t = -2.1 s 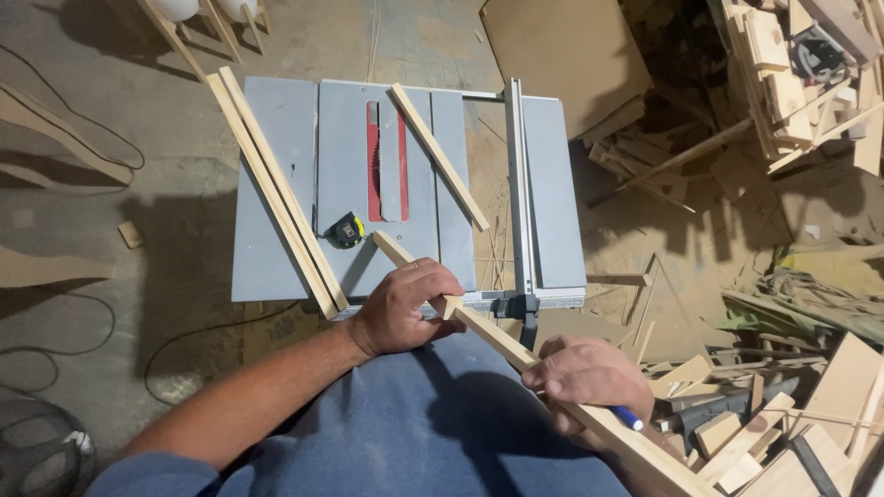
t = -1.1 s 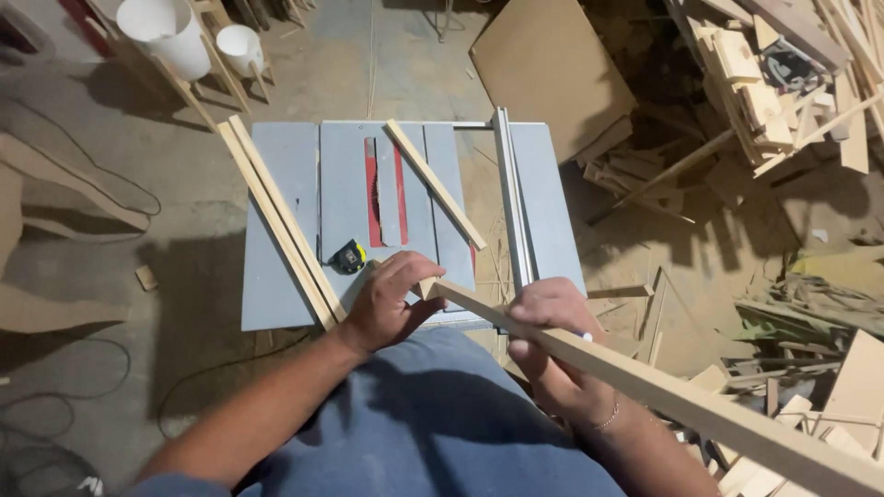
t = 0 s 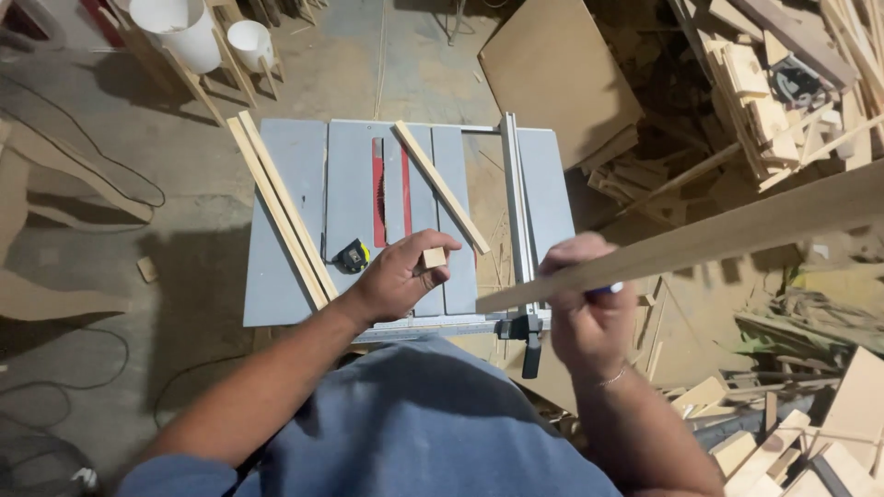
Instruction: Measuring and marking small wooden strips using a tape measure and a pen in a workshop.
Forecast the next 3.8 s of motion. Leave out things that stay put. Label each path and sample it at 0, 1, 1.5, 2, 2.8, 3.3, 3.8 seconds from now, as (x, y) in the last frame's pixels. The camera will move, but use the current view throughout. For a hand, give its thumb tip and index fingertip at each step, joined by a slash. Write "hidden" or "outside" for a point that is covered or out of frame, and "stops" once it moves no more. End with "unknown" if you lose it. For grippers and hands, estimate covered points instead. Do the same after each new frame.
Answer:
thin flat wooden strip: (615, 266) (472, 132) (455, 131) (451, 139) (460, 140) (466, 130) (463, 131)
blue pen: (605, 289) (483, 167) (455, 249) (464, 242) (463, 237) stops
left hand: (451, 273)/(458, 245) (442, 229)/(443, 219) (440, 227)/(439, 208) (441, 221)/(440, 208) (442, 217)/(443, 200) stops
right hand: (567, 279)/(552, 256) (447, 165)/(451, 166) (415, 259)/(425, 226) (424, 237)/(428, 224) (424, 231)/(427, 226) stops

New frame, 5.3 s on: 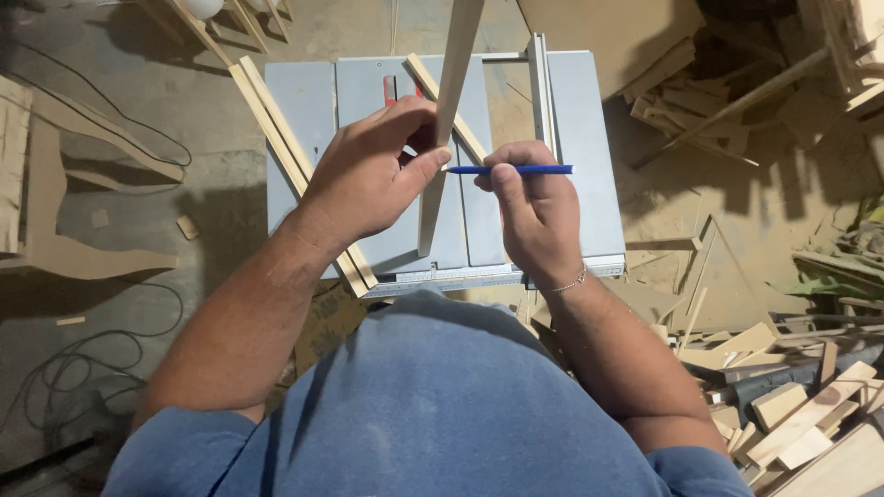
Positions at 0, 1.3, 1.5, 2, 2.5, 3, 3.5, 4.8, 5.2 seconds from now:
square wooden stick: (431, 213) (437, 215) (438, 215) (438, 218) (442, 231) (442, 243) (456, 236) (439, 240) (444, 242)
thin flat wooden strip: (459, 52) (457, 63) (457, 64) (458, 66) (465, 65) (339, 90) (396, 92) (435, 100) (486, 94)
blue pen: (511, 170) (506, 169) (505, 167) (506, 172) (491, 198) (477, 222) (479, 221) (471, 223) (481, 238)
left hand: (441, 150)/(443, 129) (448, 156)/(445, 136) (449, 157)/(443, 139) (447, 162)/(448, 141) (452, 193)/(449, 170) (419, 204)/(421, 183) (443, 221)/(442, 203) (440, 233)/(454, 211) (442, 227)/(460, 207)
right hand: (503, 164)/(487, 161) (497, 161)/(483, 162) (496, 159)/(483, 159) (490, 163)/(478, 173) (458, 211)/(462, 175) (439, 250)/(455, 219) (457, 247)/(459, 210) (445, 239)/(443, 207) (444, 235)/(443, 204)

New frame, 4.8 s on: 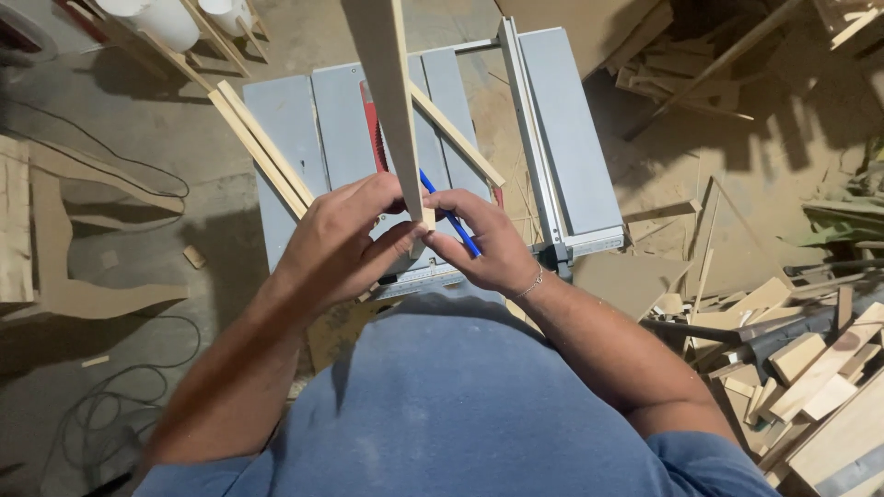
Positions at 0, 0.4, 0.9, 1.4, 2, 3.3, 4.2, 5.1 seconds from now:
thin flat wooden strip: (391, 97) (439, 84) (397, 85) (409, 89) (414, 84) (301, 151) (336, 108) (393, 94)
blue pen: (450, 214) (462, 227) (495, 187) (468, 193) (481, 178) (440, 224) (441, 210) (491, 199)
left hand: (416, 227)/(426, 203) (418, 221)/(431, 198) (410, 197)/(416, 174) (409, 191)/(419, 163) (411, 191)/(419, 167) (421, 241)/(412, 229) (416, 230)/(416, 214) (408, 196)/(411, 173)
right hand: (427, 233)/(421, 202) (425, 229)/(420, 199) (471, 183)/(453, 159) (448, 194)/(431, 182) (456, 177)/(438, 167) (412, 246)/(419, 225) (413, 232)/(420, 211) (474, 195)/(454, 182)

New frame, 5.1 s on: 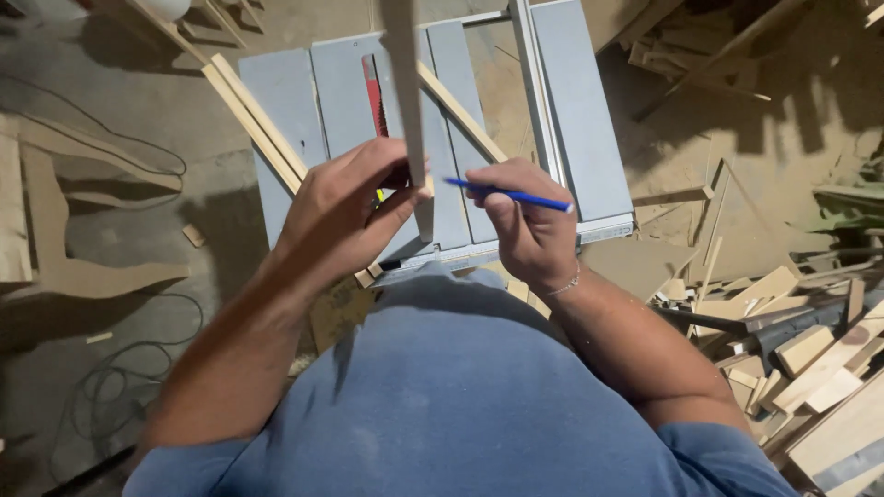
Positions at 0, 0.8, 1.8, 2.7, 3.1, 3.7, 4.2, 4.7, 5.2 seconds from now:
square wooden stick: (425, 215) (417, 225) (421, 226) (450, 201) (434, 195) (423, 163) (438, 165) (434, 172) (430, 170)
thin flat wooden strip: (405, 76) (435, 79) (447, 79) (419, 96) (433, 189) (423, 161) (428, 177) (423, 179) (415, 168)
blue pen: (508, 193) (482, 201) (485, 206) (476, 180) (449, 181) (437, 159) (451, 168) stops
left hand: (418, 188)/(422, 164) (411, 187)/(420, 167) (415, 191)/(425, 169) (425, 218)/(423, 198) (426, 231)/(423, 215) (422, 203)/(424, 192) (427, 206)/(432, 193) (433, 199)/(429, 190) (426, 193)/(423, 184)
right hand: (490, 189)/(468, 173) (455, 200)/(439, 188) (454, 200)/(443, 199) (445, 203)/(445, 178) (414, 203)/(423, 187) (402, 176)/(409, 164) (417, 176)/(418, 165) (410, 187)/(416, 168) (405, 183)/(411, 163)

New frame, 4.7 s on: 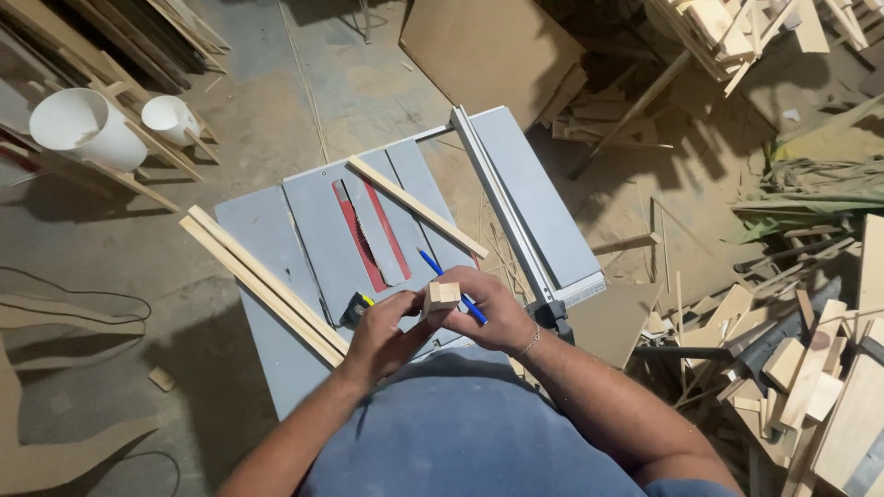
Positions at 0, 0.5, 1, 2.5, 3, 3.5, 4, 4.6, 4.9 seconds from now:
square wooden stick: (446, 298) (444, 299) (439, 294) (431, 291) stops
thin flat wooden strip: (431, 301) (428, 297) (420, 290) (422, 276) stops
blue pen: (460, 294) (458, 292) (453, 282) (474, 314) (467, 311) stops
left hand: (445, 318)/(437, 308) (440, 316)/(434, 307) (440, 307)/(431, 312) (432, 291)/(431, 279) stops
right hand: (427, 316)/(429, 297) (425, 316)/(425, 296) (425, 314)/(420, 289) (442, 293)/(451, 296) (437, 286)/(448, 292) (435, 286)/(444, 292) stops

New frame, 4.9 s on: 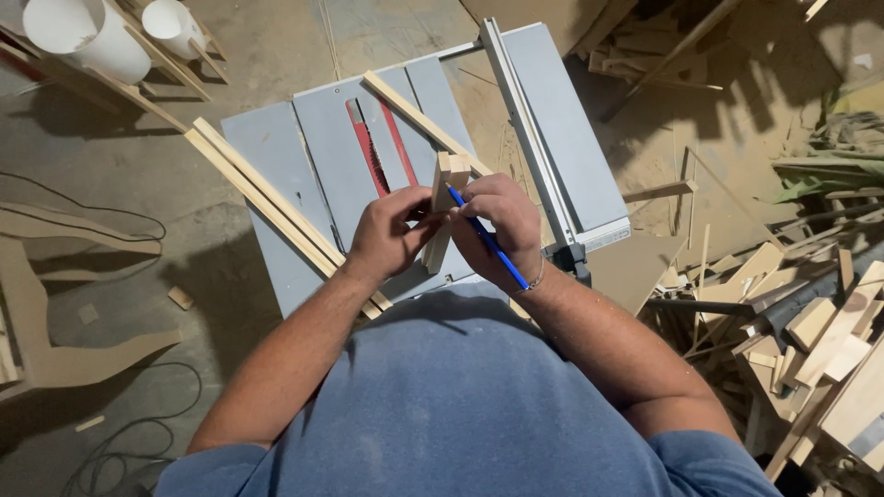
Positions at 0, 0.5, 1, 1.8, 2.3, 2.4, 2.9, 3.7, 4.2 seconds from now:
square wooden stick: (446, 215) (449, 216) (448, 217) (448, 214) (451, 214) (452, 212) (453, 213) (460, 216) (468, 221)
blue pen: (486, 236) (513, 243) (485, 204) (488, 204) (491, 205) (492, 205) (492, 206) (501, 201) (581, 230)
left hand: (452, 216)/(450, 200) (445, 221)/(446, 205) (447, 226)/(446, 212) (448, 219)/(444, 206) (451, 210)/(443, 204) (451, 210)/(444, 206) (454, 211)/(444, 207) (462, 217)/(449, 207) (475, 213)/(459, 203)
right hand: (455, 208)/(464, 216) (483, 220)/(482, 204) (439, 208)/(447, 186) (442, 214)/(441, 185) (444, 208)/(442, 182) (444, 206)/(444, 181) (446, 206)/(445, 183) (456, 209)/(455, 185) (561, 210)/(512, 182)

